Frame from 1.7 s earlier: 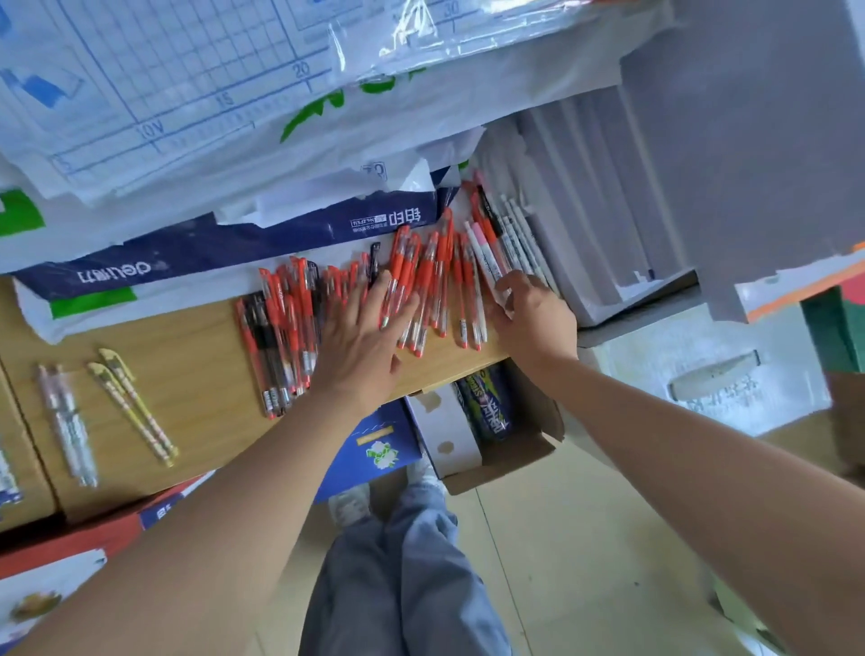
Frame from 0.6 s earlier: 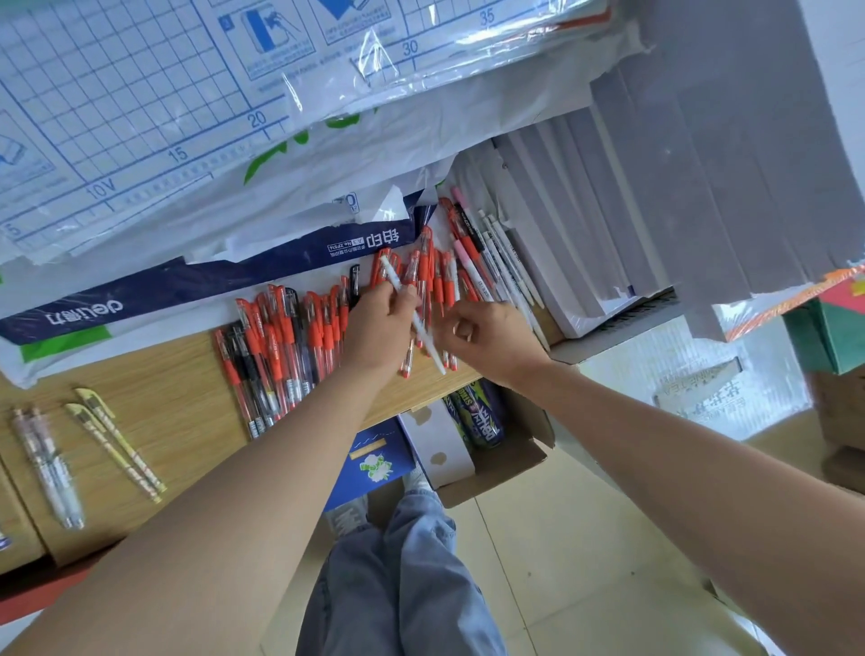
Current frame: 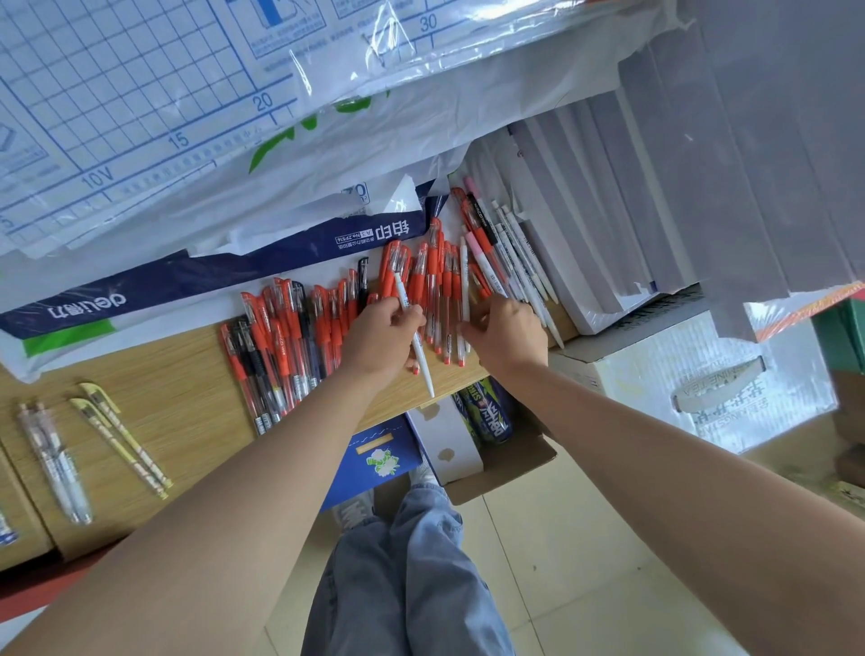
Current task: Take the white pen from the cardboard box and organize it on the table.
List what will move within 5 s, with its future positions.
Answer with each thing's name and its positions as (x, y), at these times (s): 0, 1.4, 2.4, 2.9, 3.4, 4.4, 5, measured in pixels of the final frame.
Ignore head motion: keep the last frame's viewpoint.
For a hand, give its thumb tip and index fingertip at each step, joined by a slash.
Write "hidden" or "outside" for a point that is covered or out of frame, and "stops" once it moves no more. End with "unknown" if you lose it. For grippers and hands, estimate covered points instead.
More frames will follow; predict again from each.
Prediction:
bunch of white pens: (414, 334) (434, 323) (430, 322) (425, 336) (378, 350) (30, 556) (72, 527)
left hand: (416, 305)/(417, 325) (431, 290)/(433, 309) (426, 289)/(428, 309) (421, 305)/(419, 326) (360, 333)/(365, 344) (2, 532)/(7, 551) (51, 492)/(79, 501)
right hand: (460, 319)/(481, 321) (513, 292)/(525, 289) (530, 275)/(536, 283) (510, 300)/(527, 313) (370, 362)/(376, 369) outside (31, 561)/(42, 575)

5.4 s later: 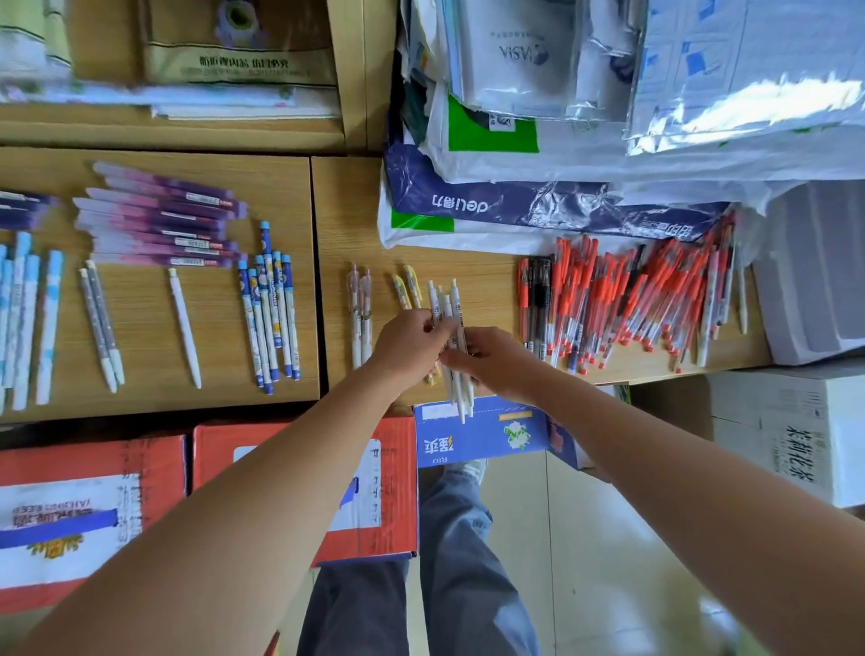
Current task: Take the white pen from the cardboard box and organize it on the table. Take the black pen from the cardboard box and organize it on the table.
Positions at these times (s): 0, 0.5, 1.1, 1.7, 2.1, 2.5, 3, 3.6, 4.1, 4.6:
bunch of white pens: (453, 349) (465, 311) stops
grey patterned pen: (742, 298) (742, 298) (742, 298) (742, 298) (742, 298) (742, 298) (745, 283) (722, 280) (599, 332) (436, 321)
left hand: (454, 314)/(443, 344) (426, 325)/(409, 269) (433, 320)/(426, 295) (454, 317)/(450, 295) (459, 322)/(464, 308) (553, 351)/(562, 325) (650, 344)/(665, 290) (677, 306)/(669, 292) (591, 290)/(582, 318) (400, 362)/(382, 317)
right hand: (441, 351)/(443, 363) (460, 324)/(474, 318) (471, 307)/(487, 306) (481, 303)/(484, 300) (520, 327)/(512, 319) (622, 350)/(611, 333) (749, 300)/(762, 286) (725, 312)/(729, 309) (606, 339)/(598, 342) (440, 338)/(438, 328)

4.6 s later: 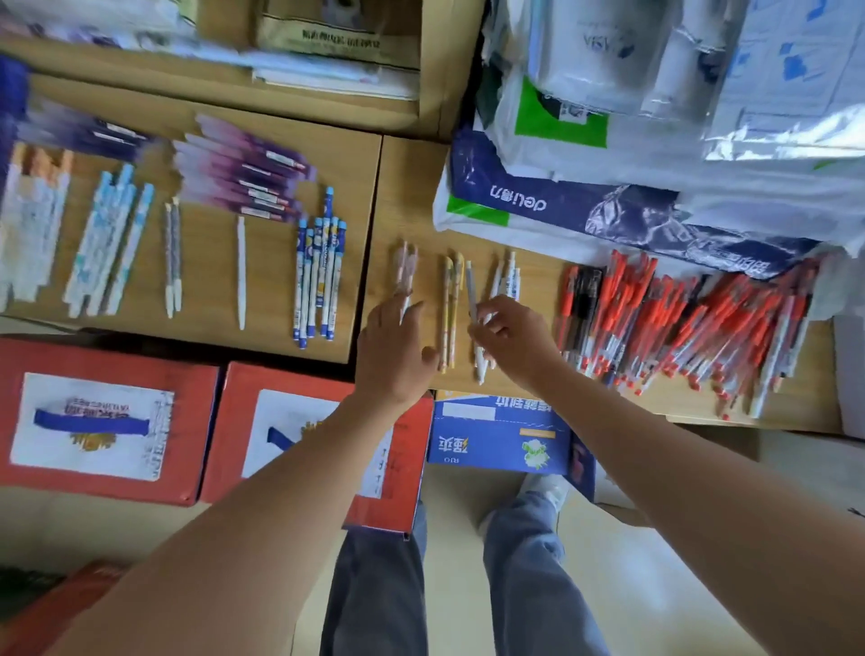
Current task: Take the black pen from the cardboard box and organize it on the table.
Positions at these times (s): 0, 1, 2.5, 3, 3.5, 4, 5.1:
grey patterned pen: (473, 308) (212, 257) (179, 255) stops
single white click pen: (242, 272) (242, 272) (530, 300) (525, 314) (549, 288) stops
red gel pen: (566, 308) (566, 308) (566, 308) (566, 308) (566, 308) (575, 285) (573, 287)
bunch of black gel pens: (584, 311) (584, 311) (584, 311) (584, 311) (584, 311) (584, 311) (605, 313)
left hand: (429, 342)/(421, 296) (184, 311)/(183, 279) (435, 327)/(458, 300) (477, 340)/(497, 310) (542, 331)/(557, 311) (577, 323)/(567, 312) (611, 333)/(584, 344)
right hand: (473, 326)/(473, 316) (212, 267)/(215, 266) (522, 301)/(534, 303) (530, 320)/(535, 317) (645, 333)/(640, 321) (662, 343)/(656, 335) (666, 337)/(669, 335)

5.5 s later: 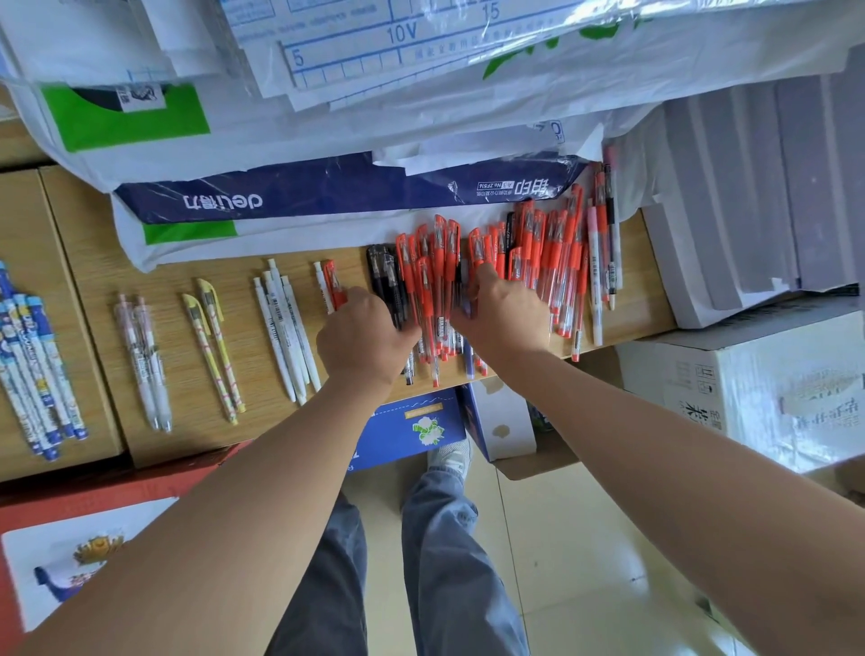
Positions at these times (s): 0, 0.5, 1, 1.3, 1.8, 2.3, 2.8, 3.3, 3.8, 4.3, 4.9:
bunch of black gel pens: (387, 295) (388, 296) (383, 296) (374, 299) (356, 296) (219, 345) outside outside outside outside (10, 227)
left hand: (419, 311)/(372, 319) (420, 316)/(372, 326) (410, 309)/(376, 334) (389, 318)/(372, 339) (377, 299)/(378, 312) (244, 332)/(257, 363) (8, 391)/(57, 410) outside outside outside outside
right hand: (462, 298)/(481, 290) (462, 300)/(484, 283) (465, 303)/(478, 306) (472, 314)/(480, 318) (392, 311)/(384, 317) (245, 360)/(256, 362) (19, 430)/(37, 419) outside outside outside (16, 241)/(47, 224)

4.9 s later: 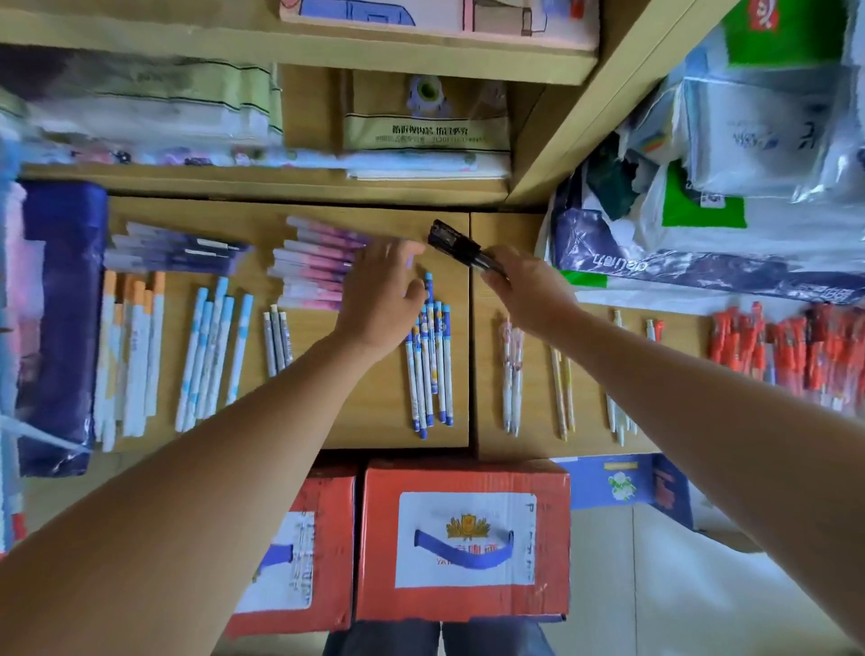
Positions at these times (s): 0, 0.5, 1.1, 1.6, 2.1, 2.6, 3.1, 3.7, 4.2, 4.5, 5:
blue pen with clear cap: (769, 363) (769, 363) (769, 363) (769, 363) (769, 363) (769, 363) (769, 363) (769, 363) (792, 370) (809, 388) (819, 382)
left hand: (412, 282)/(415, 257) (435, 280)/(450, 225) (444, 266)/(447, 210) (447, 270)/(448, 217) (493, 284)/(502, 276) (689, 397)/(708, 375) (744, 416)/(751, 379) (745, 405)/(749, 373) (836, 361)/(800, 380) (854, 364)/(832, 378) outside/(838, 369)
right hand: (485, 265)/(489, 255) (480, 277)/(490, 247) (488, 278)/(495, 250) (483, 277)/(488, 245) (535, 299)/(533, 288) (772, 413)/(764, 398) (765, 405)/(776, 384) (760, 398)/(760, 395) (817, 417)/(822, 416) outside outside

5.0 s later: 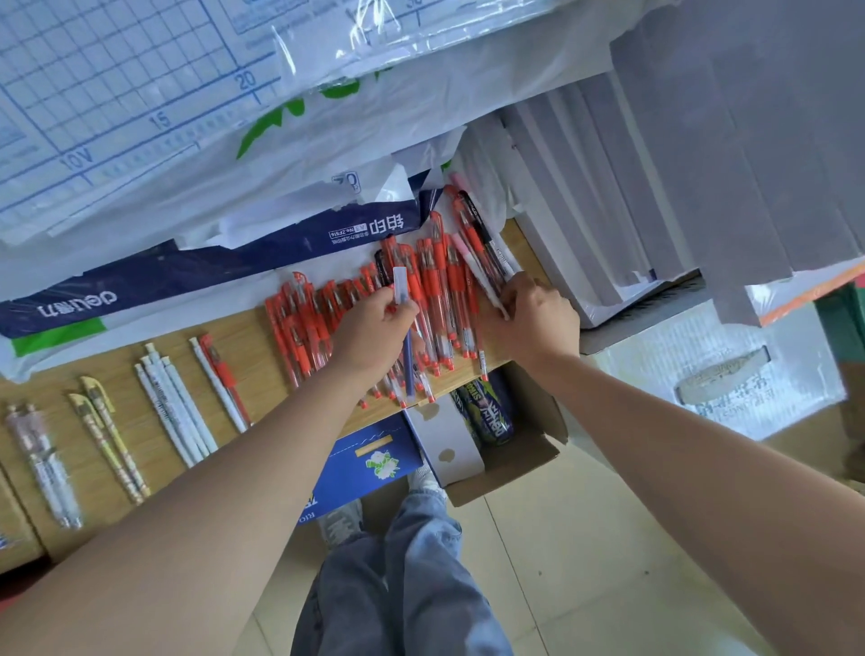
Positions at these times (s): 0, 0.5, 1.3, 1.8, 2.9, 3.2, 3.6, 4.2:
blue pen with clear cap: (404, 331) (397, 330) (341, 353) (327, 354) (377, 339) (381, 335) (374, 333) (207, 345)
black gel pen: (385, 273) (385, 273) (388, 283) (404, 306) (507, 221) (503, 222) (496, 220) (321, 377)
black gel pen: (481, 234) (481, 234) (481, 234) (481, 234) (481, 234) (489, 221) (484, 225) (297, 396)
left hand: (419, 294)/(415, 310) (405, 295)/(412, 308) (345, 322)/(353, 333) (331, 330)/(337, 332) (382, 309)/(389, 318) (387, 306)/(390, 311) (380, 302)/(382, 316) (238, 326)/(239, 356)
right hand: (490, 299)/(508, 301) (503, 295)/(512, 277) (401, 299)/(405, 295) (417, 300)/(419, 291) (505, 247)/(516, 237) (507, 243)/(520, 227) (495, 242)/(502, 249) (293, 387)/(288, 380)

